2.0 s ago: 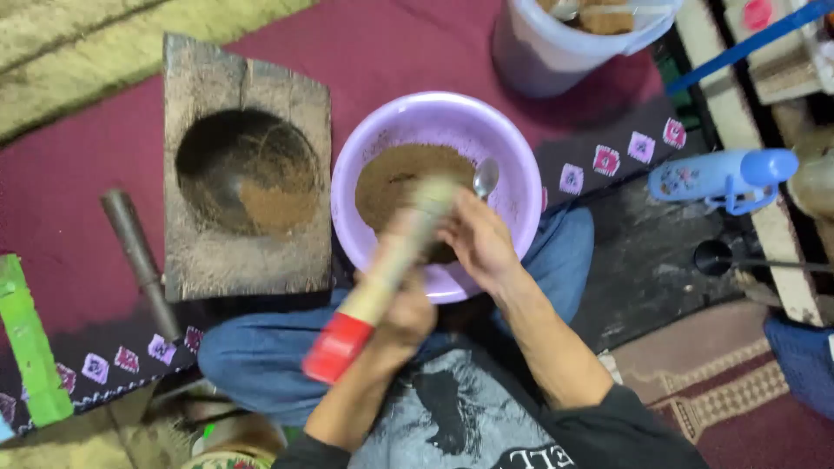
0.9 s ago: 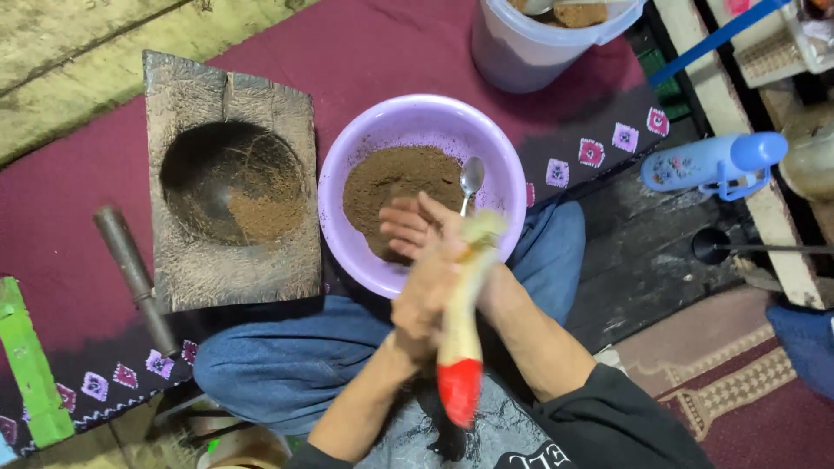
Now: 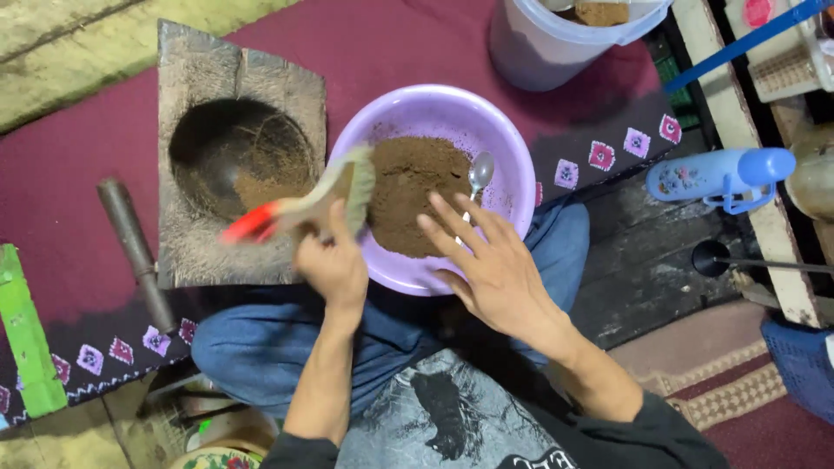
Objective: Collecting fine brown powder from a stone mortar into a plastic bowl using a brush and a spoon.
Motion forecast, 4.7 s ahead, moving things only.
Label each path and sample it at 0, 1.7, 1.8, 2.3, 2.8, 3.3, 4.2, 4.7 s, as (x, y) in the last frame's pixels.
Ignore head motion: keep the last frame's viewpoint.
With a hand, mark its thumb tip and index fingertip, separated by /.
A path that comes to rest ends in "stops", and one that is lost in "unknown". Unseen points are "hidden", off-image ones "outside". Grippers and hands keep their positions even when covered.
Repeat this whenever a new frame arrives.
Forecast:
paintbrush with red-tipped wooden handle: (317, 205) (477, 244) (407, 179) (371, 183) (394, 218) (376, 199) (361, 206) (349, 204)
left hand: (345, 197)/(339, 231) (435, 247)/(438, 235) (406, 210)/(403, 197) (383, 203)/(382, 198) (406, 226)/(390, 219) (384, 211)/(382, 201) (369, 218)/(372, 210) (368, 212)/(368, 205)
right hand: (435, 270)/(420, 215) (458, 266)/(438, 252) (440, 272)/(415, 259) (455, 216)/(459, 184) (465, 205)/(419, 198) (424, 241)/(423, 231) (409, 255)/(415, 246) (416, 269)/(425, 258)

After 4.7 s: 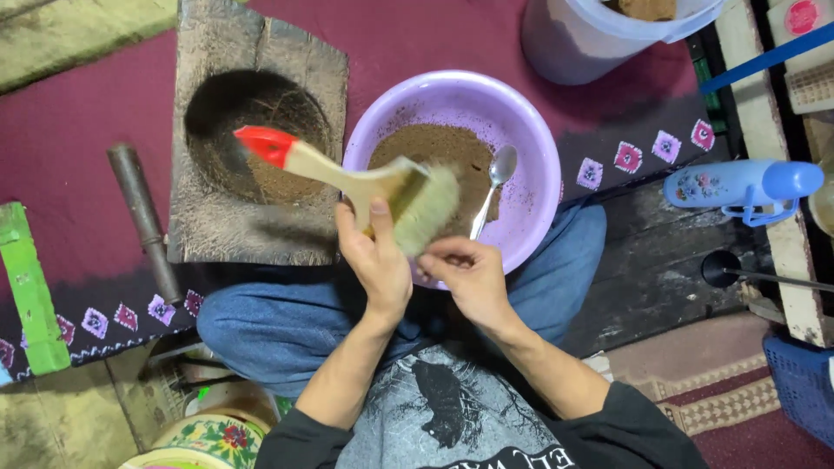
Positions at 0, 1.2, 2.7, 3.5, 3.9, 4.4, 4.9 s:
paintbrush with red-tipped wooden handle: (365, 186) (591, 180) (452, 140) (414, 237) (431, 230) (334, 160) (238, 155)
purple plastic bowl: (452, 179) (452, 179) (449, 187) (453, 189) (448, 184) (435, 192) (413, 183)
left hand: (384, 196)/(383, 190) (404, 237)/(394, 229) (408, 257)/(418, 249) (406, 256)/(416, 249) (396, 248)/(409, 246) (364, 257)/(379, 250) (344, 263)/(365, 256)
right hand: (424, 259)/(433, 248) (550, 185)/(574, 171) (434, 151)/(445, 138) (417, 244)/(401, 229) (431, 231)/(408, 218) (340, 182)/(310, 166) (236, 157)/(227, 143)

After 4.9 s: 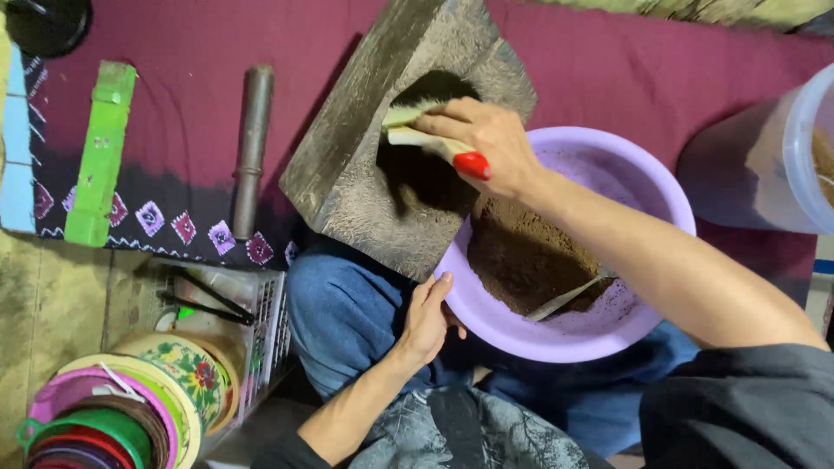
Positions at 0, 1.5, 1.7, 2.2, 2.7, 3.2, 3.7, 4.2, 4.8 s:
paintbrush with red-tipped wooden handle: (427, 138) (531, 167) (445, 127) (416, 135) (505, 148) (427, 149) (409, 131) (403, 136) (436, 132)
right hand: (428, 141)/(420, 119) (545, 167)/(530, 175) (453, 126)/(450, 125) (438, 154)/(447, 144) (512, 163)/(500, 149) (441, 161)/(422, 144) (417, 151)/(411, 123) (418, 154)/(413, 138) (416, 143)/(419, 129)

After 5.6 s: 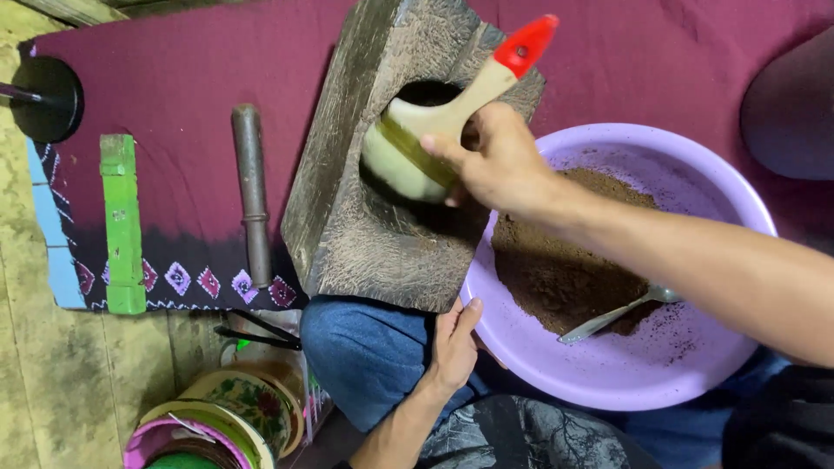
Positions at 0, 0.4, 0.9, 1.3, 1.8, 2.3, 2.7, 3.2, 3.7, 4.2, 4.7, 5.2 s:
paintbrush with red-tipped wooden handle: (450, 120) (439, 134) (408, 162) (406, 189) (415, 200) (434, 169) (422, 171) (424, 156) (441, 138) (418, 158) (410, 168) (477, 174)
left hand: (474, 304)/(493, 286) (475, 306)/(493, 290) (478, 307)/(497, 295) (480, 307)/(502, 298) (479, 307)/(502, 298) (479, 308)/(501, 296) (481, 306)/(502, 296) (486, 307)/(506, 302) (484, 309)/(505, 296) (484, 311)/(506, 299) stops
right hand: (428, 155)/(433, 140) (428, 164)/(423, 145) (429, 169)/(425, 160) (427, 192)/(432, 177) (448, 190)/(422, 176) (463, 167)/(427, 157) (434, 174)/(409, 170) (419, 162)/(411, 136) (429, 162)/(411, 133) (419, 167)/(409, 143) (423, 170)/(410, 165) (488, 189)/(486, 170)

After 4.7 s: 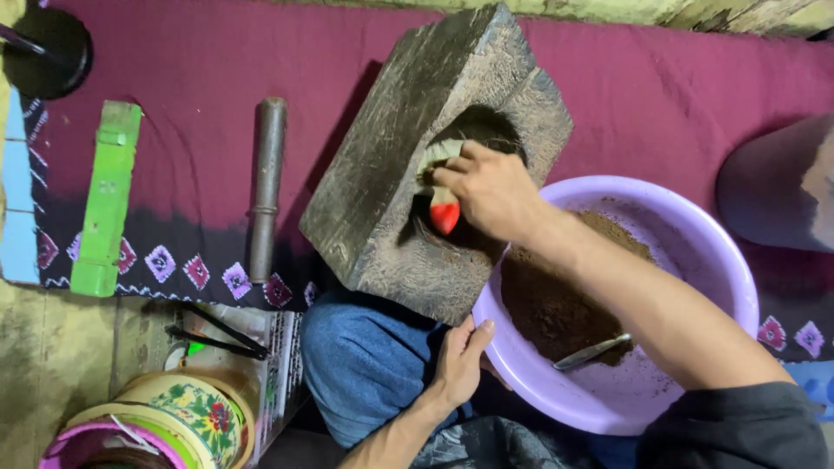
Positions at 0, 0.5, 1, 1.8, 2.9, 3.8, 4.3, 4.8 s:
paintbrush with red-tipped wooden handle: (443, 182) (518, 196) (512, 242) (533, 220) (450, 181) (433, 187) (451, 182) (551, 259)
right hand: (455, 186)/(444, 179) (527, 210)/(526, 193) (543, 237)/(523, 236) (519, 255)/(518, 200) (452, 180)/(450, 178) (456, 176)/(446, 162) (444, 183)/(448, 167) (576, 255)/(526, 254)

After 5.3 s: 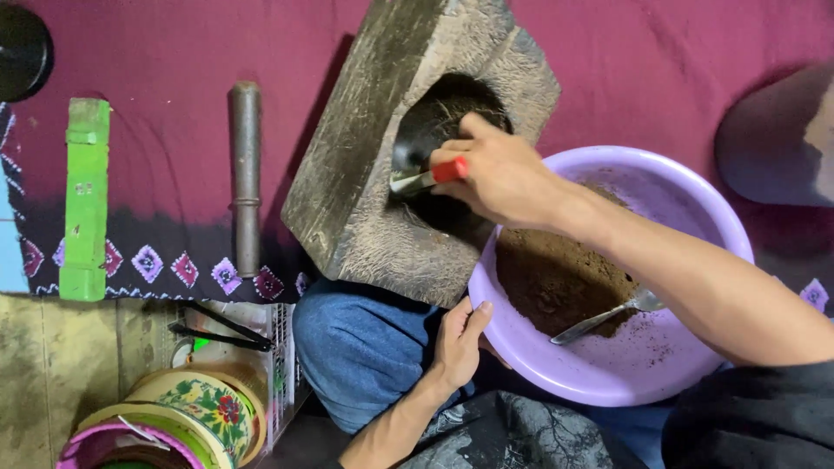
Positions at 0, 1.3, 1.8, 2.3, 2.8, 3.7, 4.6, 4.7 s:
paintbrush with red-tipped wooden handle: (424, 179) (496, 236) (519, 162) (543, 171) (522, 158) (452, 156) (447, 142) (468, 167)
right hand: (449, 189)/(443, 178) (503, 256)/(487, 235) (526, 187)/(515, 174) (555, 197)/(565, 194) (526, 186)/(527, 188) (452, 172)/(453, 175) (451, 169)/(451, 165) (468, 182)/(469, 178)

